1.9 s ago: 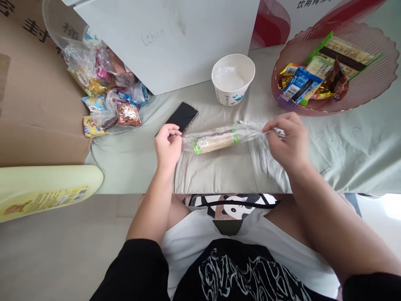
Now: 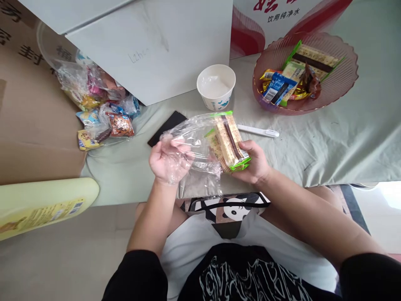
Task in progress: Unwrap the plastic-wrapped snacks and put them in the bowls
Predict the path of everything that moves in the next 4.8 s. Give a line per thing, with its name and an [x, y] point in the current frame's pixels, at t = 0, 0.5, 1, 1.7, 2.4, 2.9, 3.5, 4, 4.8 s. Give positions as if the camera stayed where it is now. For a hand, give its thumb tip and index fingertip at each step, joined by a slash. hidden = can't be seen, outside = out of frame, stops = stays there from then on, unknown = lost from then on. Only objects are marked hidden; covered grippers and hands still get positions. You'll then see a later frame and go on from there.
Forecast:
green-edged cracker packets: [230, 141] [249, 128] [294, 65] stops
clear plastic wrap: [193, 150] [189, 149] [193, 149] [229, 149] [214, 141] [211, 133] [213, 149] [216, 190] [215, 155]
left hand: [161, 141]/[186, 141] [143, 134]/[157, 145] [154, 140]/[174, 154] [189, 155]/[197, 143] [168, 136]/[157, 123] [167, 136]/[163, 131] [164, 142]/[162, 151] [187, 135]/[185, 147] [198, 149]/[200, 153]
right hand: [234, 145]/[210, 144] [248, 136]/[240, 123] unknown

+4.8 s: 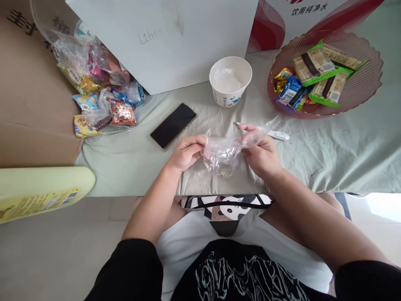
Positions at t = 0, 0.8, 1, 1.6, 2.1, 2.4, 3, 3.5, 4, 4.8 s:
clear plastic wrap: [226, 153] [220, 149] [222, 146] [221, 145] [252, 137] [234, 60] [232, 80] stops
white utility knife: [269, 132] [269, 132] [269, 132] [269, 132] [269, 132] [269, 132] [269, 132] [269, 132] [256, 130] [255, 130]
red-brown cookie packets: [122, 113] [122, 113] [122, 113] [122, 113] [122, 113] [122, 113] [122, 113] [130, 120] [204, 130] [213, 138]
clear plastic wrap: [120, 110] [120, 110] [120, 110] [120, 110] [120, 110] [120, 110] [120, 110] [129, 119] [211, 138] [226, 141]
left hand: [209, 145]/[209, 150] [207, 141]/[200, 136] [211, 145]/[212, 135] [203, 145]/[201, 139] [248, 134]/[244, 132] [224, 75]/[225, 67] [180, 94]/[178, 93] [143, 128]/[132, 114] [189, 116]/[209, 120] [223, 144]/[208, 132]
right hand: [239, 140]/[241, 144] [229, 148]/[229, 139] [228, 145]/[229, 152] [233, 145]/[241, 139] [271, 138]/[262, 139] [282, 119]/[270, 124] [261, 128]/[260, 133] [239, 140]/[242, 145] [261, 133]/[259, 126] [241, 143]/[252, 126]

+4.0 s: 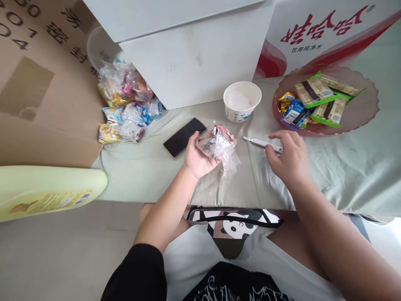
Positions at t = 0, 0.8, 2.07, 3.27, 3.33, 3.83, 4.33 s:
white utility knife: [263, 144] [262, 144] [252, 149] [245, 156] [245, 156] [247, 152] [287, 142]
red-brown cookie packets: [215, 141] [223, 149] [227, 145] [226, 143] [226, 143] [223, 145] [239, 161]
clear plastic wrap: [221, 149] [235, 152] [229, 144] [226, 141] [226, 140] [224, 145] [243, 166]
left hand: [203, 128]/[220, 132] [232, 154]/[218, 144] [224, 142]/[223, 139] [218, 138]/[218, 147] [219, 138]/[218, 146] [218, 141]/[215, 141] unknown
right hand: [268, 146]/[266, 140] [249, 154]/[259, 140] [250, 153]/[246, 154] [244, 157]/[239, 154] [244, 157]/[239, 154] [250, 153]/[246, 150] [244, 164]/[237, 148]

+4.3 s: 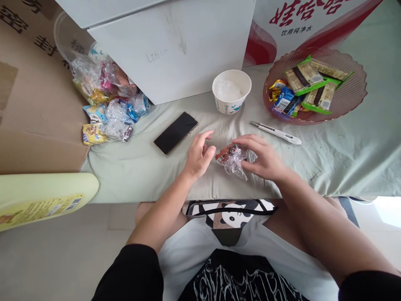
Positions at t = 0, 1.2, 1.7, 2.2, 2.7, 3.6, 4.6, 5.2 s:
red-brown cookie packets: [231, 156] [226, 144] [228, 145] [224, 139] [251, 143] [306, 92] stops
clear plastic wrap: [234, 161] [233, 147] [227, 140] [222, 141] [196, 134] [206, 146] [223, 132] [216, 132]
right hand: [237, 158]/[228, 142] [242, 152]/[236, 146] [266, 142]/[256, 138] [234, 145]/[232, 142] [271, 123]/[244, 123] [248, 148]/[265, 106] [259, 122]/[265, 129] [255, 130]/[267, 112]

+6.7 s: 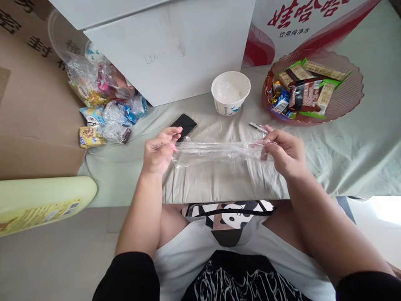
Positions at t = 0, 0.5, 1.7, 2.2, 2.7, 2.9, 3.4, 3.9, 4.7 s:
clear plastic wrap: [219, 152] [225, 189] [222, 153] [223, 156] [220, 155] [220, 158] [227, 139] [222, 86] [230, 94]
left hand: [176, 145]/[172, 152] [200, 134]/[196, 148] [205, 143]/[211, 155] [217, 153]/[212, 133] [208, 149]/[206, 147] [201, 150]/[204, 157] [227, 149]/[221, 140] [218, 91]/[213, 89] [160, 132]/[162, 131]
right hand: [261, 141]/[264, 150] [239, 157]/[232, 148] [244, 135]/[238, 162] [234, 147]/[239, 129] [233, 153]/[237, 149] [244, 144]/[243, 153] [238, 154]/[242, 152] [255, 138]/[250, 139] [238, 148]/[240, 151]

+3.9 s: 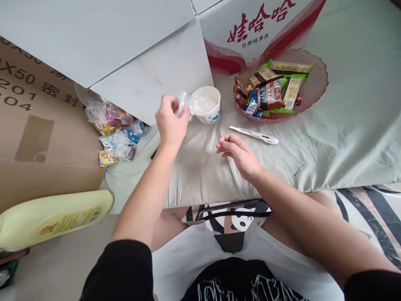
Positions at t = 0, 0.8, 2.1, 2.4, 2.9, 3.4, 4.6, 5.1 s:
white utility knife: [255, 135] [255, 135] [232, 142] [221, 145] [219, 150] [204, 159] [233, 145] [233, 145]
clear plastic wrap: [190, 104] [199, 108] hidden hidden hidden hidden hidden hidden
plastic-wrapped dark brown snack: [125, 151] [125, 151] [177, 153] [181, 155] [188, 156] [194, 153] [198, 161] [203, 161]
left hand: [189, 108]/[183, 108] [153, 148]/[154, 146] [167, 149]/[181, 143] [174, 155]/[184, 140] [182, 158]/[186, 141] [196, 160]/[192, 142] [188, 157]/[187, 160] [168, 157]/[167, 158]
right hand: [220, 144]/[221, 144] [215, 153]/[219, 156] [233, 145]/[228, 138] [222, 149]/[215, 144] [217, 155]/[214, 154] [205, 165]/[209, 161] [208, 167]/[201, 157] [217, 156]/[212, 157]

